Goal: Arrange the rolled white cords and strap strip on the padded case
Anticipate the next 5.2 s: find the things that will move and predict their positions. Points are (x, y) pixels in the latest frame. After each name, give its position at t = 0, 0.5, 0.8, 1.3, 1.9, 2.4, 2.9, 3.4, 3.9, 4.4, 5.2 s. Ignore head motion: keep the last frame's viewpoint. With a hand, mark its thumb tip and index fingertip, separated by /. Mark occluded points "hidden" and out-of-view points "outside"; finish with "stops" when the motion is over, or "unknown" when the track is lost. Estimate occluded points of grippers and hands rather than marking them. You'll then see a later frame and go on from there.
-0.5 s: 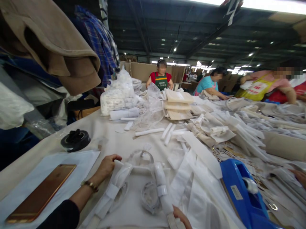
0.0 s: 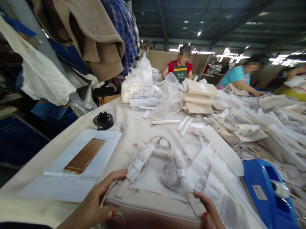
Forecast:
beige padded case with rolled straps: (154, 191) (153, 194) (152, 194) (153, 194) (152, 192) (160, 185) stops
translucent white wrapping strip: hidden hidden hidden hidden hidden hidden hidden hidden hidden (199, 170) (189, 167)
left hand: (113, 202)/(125, 175) (130, 193)/(127, 188) (136, 174)/(132, 174) (141, 158)/(137, 161) (139, 159)/(136, 162) (162, 146)/(164, 146) (165, 150)/(164, 151) (164, 148)/(164, 151) stops

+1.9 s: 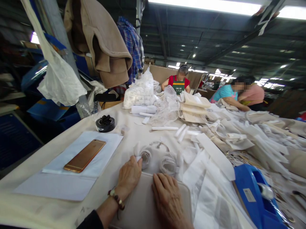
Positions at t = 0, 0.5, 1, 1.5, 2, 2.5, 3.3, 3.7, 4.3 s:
beige padded case with rolled straps: (151, 194) (159, 187) stops
translucent white wrapping strip: hidden hidden hidden hidden hidden (195, 174) (186, 167) (181, 170) (184, 174)
left hand: (140, 160)/(136, 164) (161, 149)/(164, 150) (164, 154)/(163, 155) stops
right hand: (162, 186)/(155, 175) (158, 186)/(153, 174) (182, 193)/(178, 189) outside (234, 185)/(232, 184) (198, 168)/(196, 171) (211, 168)/(207, 171) (215, 182)/(211, 191) (186, 179)/(189, 179)

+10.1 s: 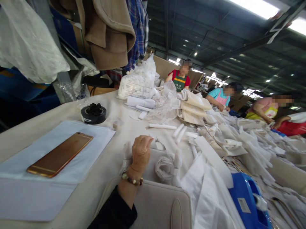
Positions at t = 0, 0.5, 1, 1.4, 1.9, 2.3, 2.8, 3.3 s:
translucent white wrapping strip: (153, 143) (158, 144) (160, 148) (159, 149) (155, 160) (151, 169) (152, 173) (153, 172)
left hand: (153, 139)/(154, 141) (157, 143)/(159, 144) (157, 143)/(159, 146) (153, 142)/(156, 141) (147, 135)/(152, 139) (150, 136)/(154, 139) (139, 186)/(150, 177) (142, 190)/(153, 185)

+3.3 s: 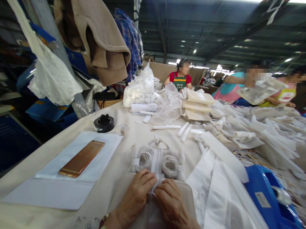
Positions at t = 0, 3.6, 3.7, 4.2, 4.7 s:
translucent white wrapping strip: (156, 168) (154, 187) (153, 183) (156, 181) (156, 170)
left hand: (147, 184)/(158, 179) (155, 228)/(161, 201) (153, 224)/(162, 201) (151, 220)/(151, 225) (150, 204)/(156, 209)
right hand: (158, 192)/(155, 199) outside (159, 210)/(152, 216) (160, 179)/(155, 184) (161, 180)/(155, 184)

